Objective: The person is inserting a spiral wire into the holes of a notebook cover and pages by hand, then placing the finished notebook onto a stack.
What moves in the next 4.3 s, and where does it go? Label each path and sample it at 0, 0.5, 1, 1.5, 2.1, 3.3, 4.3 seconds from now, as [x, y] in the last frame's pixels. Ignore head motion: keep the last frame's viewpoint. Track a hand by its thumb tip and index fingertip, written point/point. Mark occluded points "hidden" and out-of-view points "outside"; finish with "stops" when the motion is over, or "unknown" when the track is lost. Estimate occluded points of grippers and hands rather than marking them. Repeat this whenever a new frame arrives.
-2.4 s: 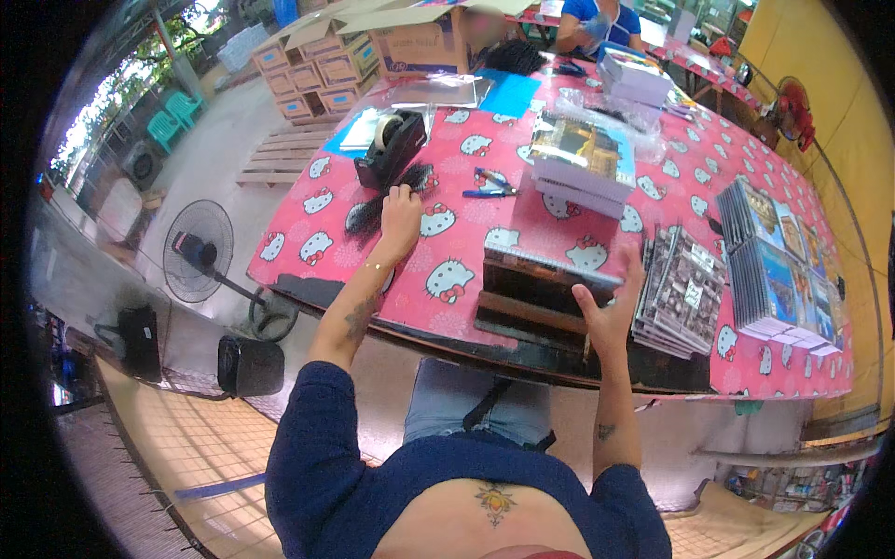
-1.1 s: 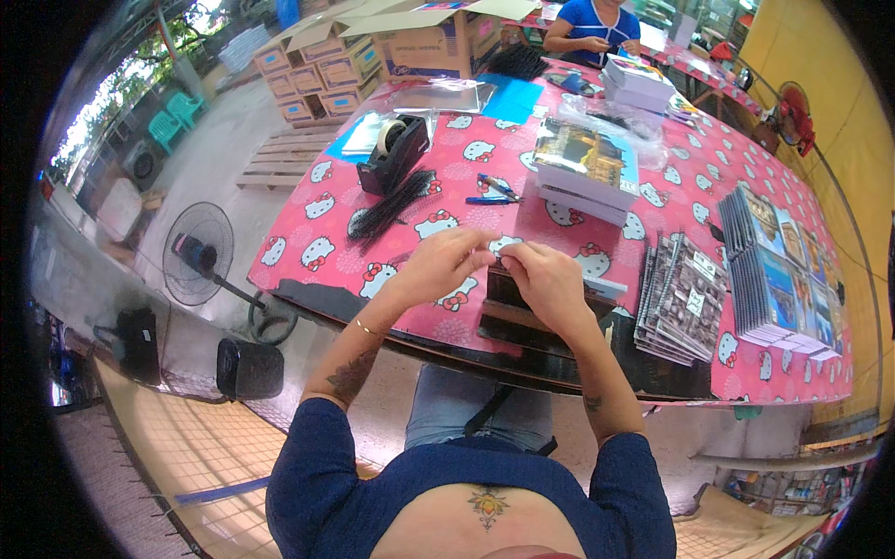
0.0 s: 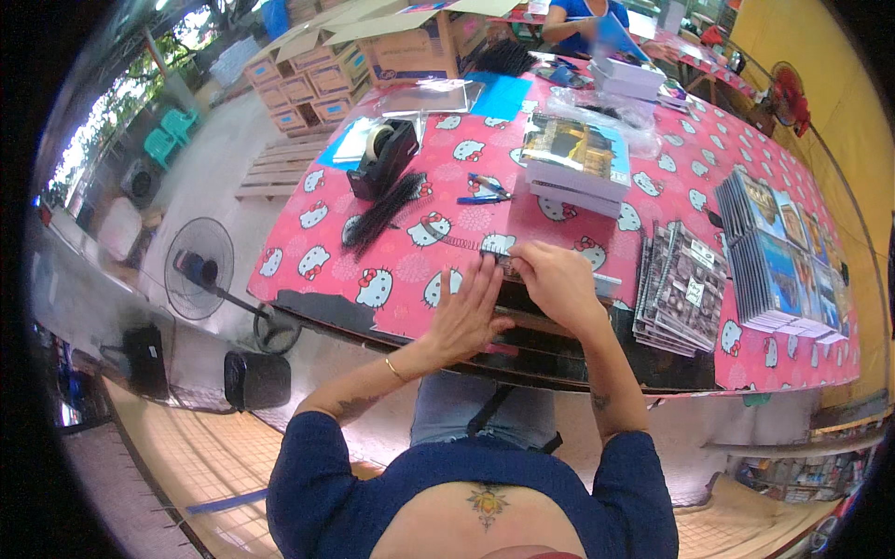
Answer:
notebook with picture cover: [551, 275] [555, 275] [549, 275] [538, 282] [525, 278] stops
black spiral wire: [459, 243] [478, 249] [490, 256] [497, 266] [515, 266] stops
left hand: [512, 313]/[496, 259] [527, 320]/[523, 263] [535, 313]/[531, 254] [538, 333]/[548, 280] [553, 319]/[562, 263] [569, 298]/[570, 278] [565, 344]/[571, 288]
right hand: [520, 262]/[518, 254] [554, 282]/[551, 269] [548, 283]/[548, 260] [583, 297]/[594, 275] [573, 299]/[573, 282] stops

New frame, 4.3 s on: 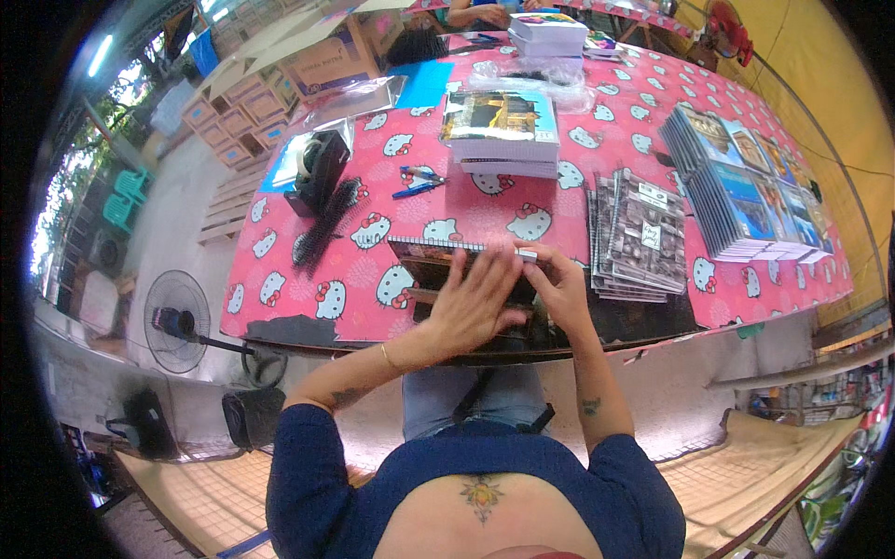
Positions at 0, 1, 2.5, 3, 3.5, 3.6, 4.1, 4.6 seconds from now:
notebook with picture cover: [461, 254] [467, 254] [635, 224] stops
notebook with picture cover: [499, 116] [499, 116] [531, 195] [540, 229] [523, 242] [503, 250] [509, 266] [497, 258]
left hand: [521, 316]/[514, 258] [514, 265]/[510, 248] [453, 202]/[452, 159] [478, 255]/[491, 210] [470, 248]/[481, 212] [471, 264]/[475, 222] [405, 240]/[384, 216] [347, 221]/[339, 214]
right hand: [523, 268]/[521, 252] [534, 253]/[534, 250] [575, 214]/[577, 197] [573, 247]/[575, 228] [544, 259]/[547, 231] [525, 269]/[538, 233] [525, 279]/[544, 251] [516, 270]/[538, 236]

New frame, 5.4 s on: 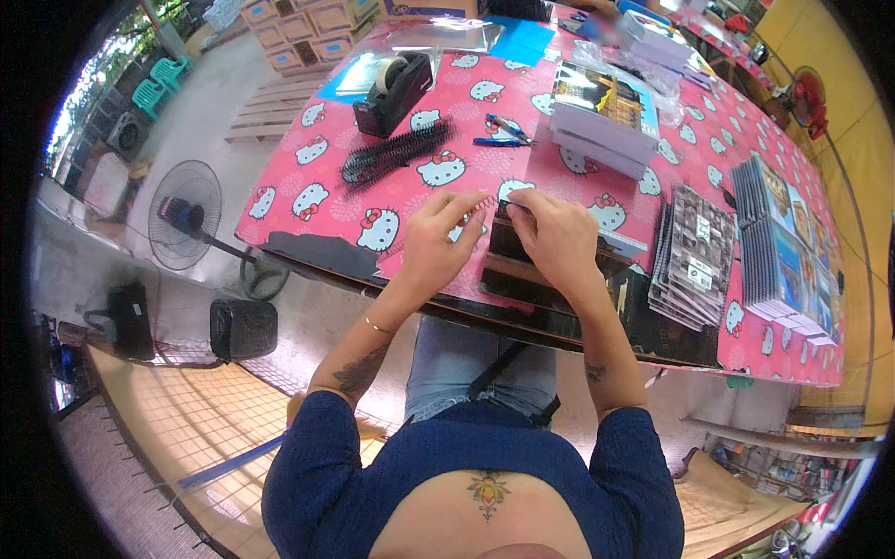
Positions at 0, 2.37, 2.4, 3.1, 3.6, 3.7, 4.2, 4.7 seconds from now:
notebook with picture cover: [571, 235] [589, 241] [582, 238] [567, 235] stops
black spiral wire: [447, 210] [506, 214] [506, 213] [520, 212] [533, 212] [537, 210] [555, 221] [551, 222]
left hand: [484, 214]/[484, 199] [547, 269]/[555, 208] [552, 255]/[558, 194] [565, 269]/[577, 209] [580, 283]/[601, 225] [579, 296]/[602, 238] [600, 274]/[607, 224] [600, 258]/[606, 247]
right hand: [513, 210]/[519, 201] [602, 253]/[628, 207] [598, 255]/[621, 212] [588, 251]/[603, 222] [586, 253]/[583, 244] [584, 256]/[582, 244] [594, 263]/[597, 239] [620, 257]/[615, 251]

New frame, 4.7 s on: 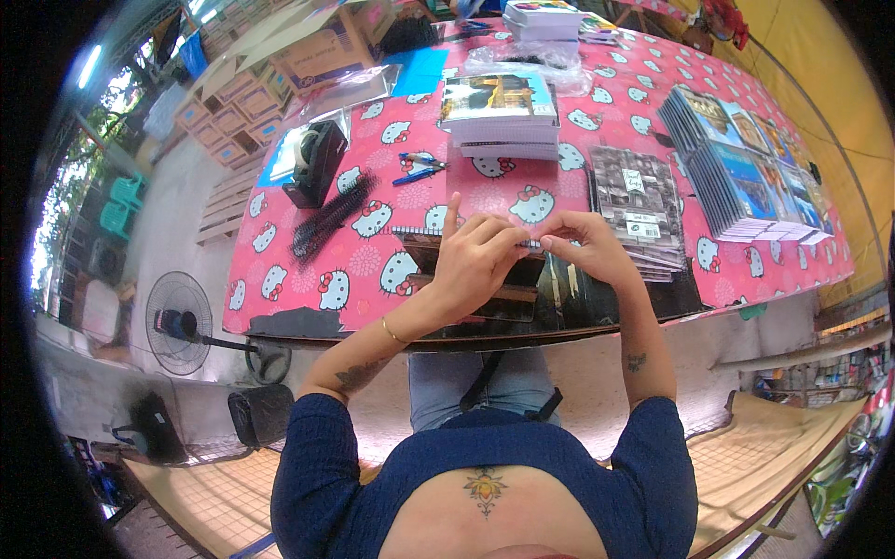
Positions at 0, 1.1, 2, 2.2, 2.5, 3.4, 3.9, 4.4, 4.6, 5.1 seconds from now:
notebook with picture cover: [467, 245] [636, 202] stops
notebook with picture cover: [499, 96] [500, 99] [553, 207] [515, 222] [489, 249] [495, 236] [491, 236] [489, 236] [493, 235] [496, 236]
black spiral wire: hidden hidden hidden hidden hidden [362, 224] [376, 237] [372, 231] [376, 230] [384, 229]
left hand: [522, 250]/[523, 238] [483, 129]/[497, 115] [479, 204]/[481, 168] [448, 214]/[439, 165] [439, 260]/[436, 220] [405, 220]/[395, 189] [416, 243]/[410, 234] [428, 246]/[424, 216] [453, 242]/[418, 192] [463, 270]/[430, 222]
right hand: [543, 243]/[540, 238] [599, 227]/[626, 183] [594, 246]/[596, 229] [558, 261]/[562, 239] [514, 265]/[540, 221] [438, 237]/[437, 224] [435, 235]/[437, 228] [453, 234]/[446, 222] [461, 233]/[457, 222] [459, 235]/[455, 226]

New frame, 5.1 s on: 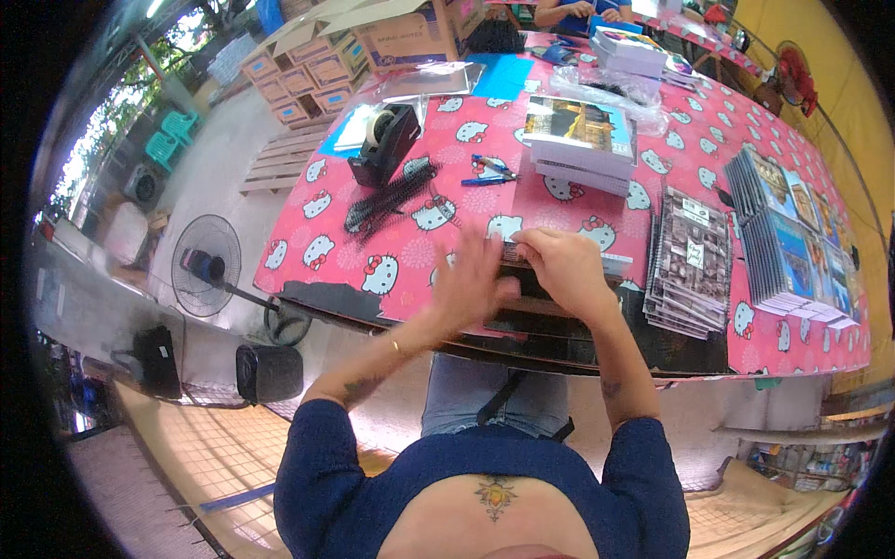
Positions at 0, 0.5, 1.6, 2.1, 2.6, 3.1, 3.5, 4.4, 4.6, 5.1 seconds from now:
notebook with picture cover: [562, 261] [557, 264] [552, 269] [545, 267] [536, 262] [540, 260] [541, 264] [691, 250] stops
notebook with picture cover: [579, 127] [579, 127] [579, 127] [579, 127] [579, 127] [579, 127] [579, 127] [575, 123] [571, 124] [590, 220]
black spiral wire: [450, 228] [478, 237] [487, 249] [489, 246] [518, 248] [537, 250] [534, 252] hidden hidden hidden
left hand: [518, 286]/[499, 232] [525, 302]/[512, 242] [539, 322]/[541, 266] [547, 286]/[547, 226] [564, 288]/[572, 228] [580, 313]/[589, 254] [584, 276]/[587, 257] [563, 147]/[575, 133] [555, 146]/[570, 134] [535, 218]/[541, 184]
right hand: [526, 252]/[524, 242] [553, 261]/[542, 240] [573, 277]/[591, 251] [570, 278]/[585, 256] [570, 284]/[569, 270] [574, 284]/[573, 270] [606, 276]/[601, 265] [715, 262]/[735, 239] [689, 225]/[689, 208] [625, 260]/[635, 241]

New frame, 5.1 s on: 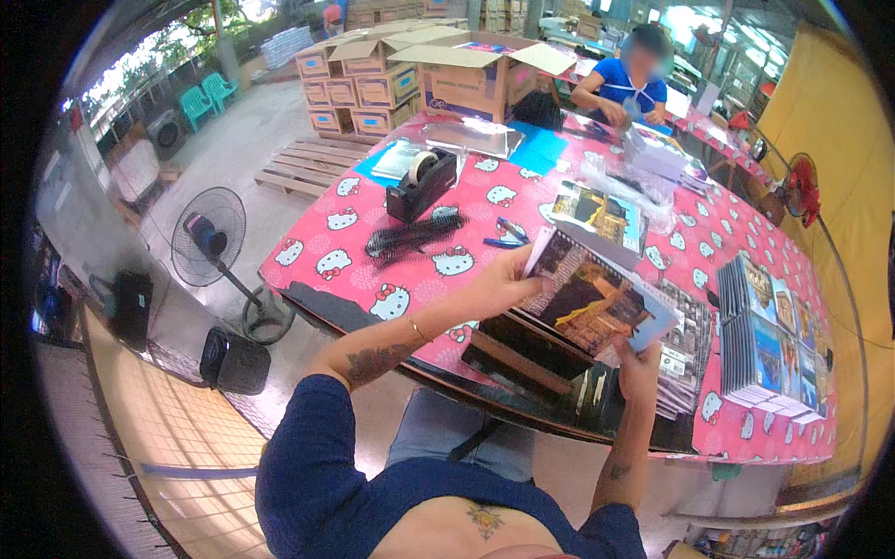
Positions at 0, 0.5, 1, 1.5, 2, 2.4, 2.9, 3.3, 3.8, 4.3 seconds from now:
notebook with picture cover: [594, 298] [595, 316] [580, 323] [546, 328] stops
black spiral wire: hidden hidden hidden hidden [417, 235] [447, 279] [452, 288] [447, 290] [447, 286] [454, 281]
left hand: [553, 286]/[563, 258] [555, 308]/[565, 289] [552, 305]/[571, 264] [493, 303]/[491, 284] [446, 244]/[443, 237] [452, 278]/[460, 266] [480, 301]/[480, 289] [487, 304]/[487, 294] [492, 296]/[488, 292] [500, 310]/[500, 292]
right hand: [617, 337]/[628, 322] [608, 356]/[621, 341] [586, 356]/[599, 334] [570, 347]/[594, 322] [583, 347]/[596, 331] [581, 346]/[598, 324] [509, 305]/[512, 293] [507, 303]/[510, 297] [507, 306]/[511, 301] [518, 312]/[518, 301]

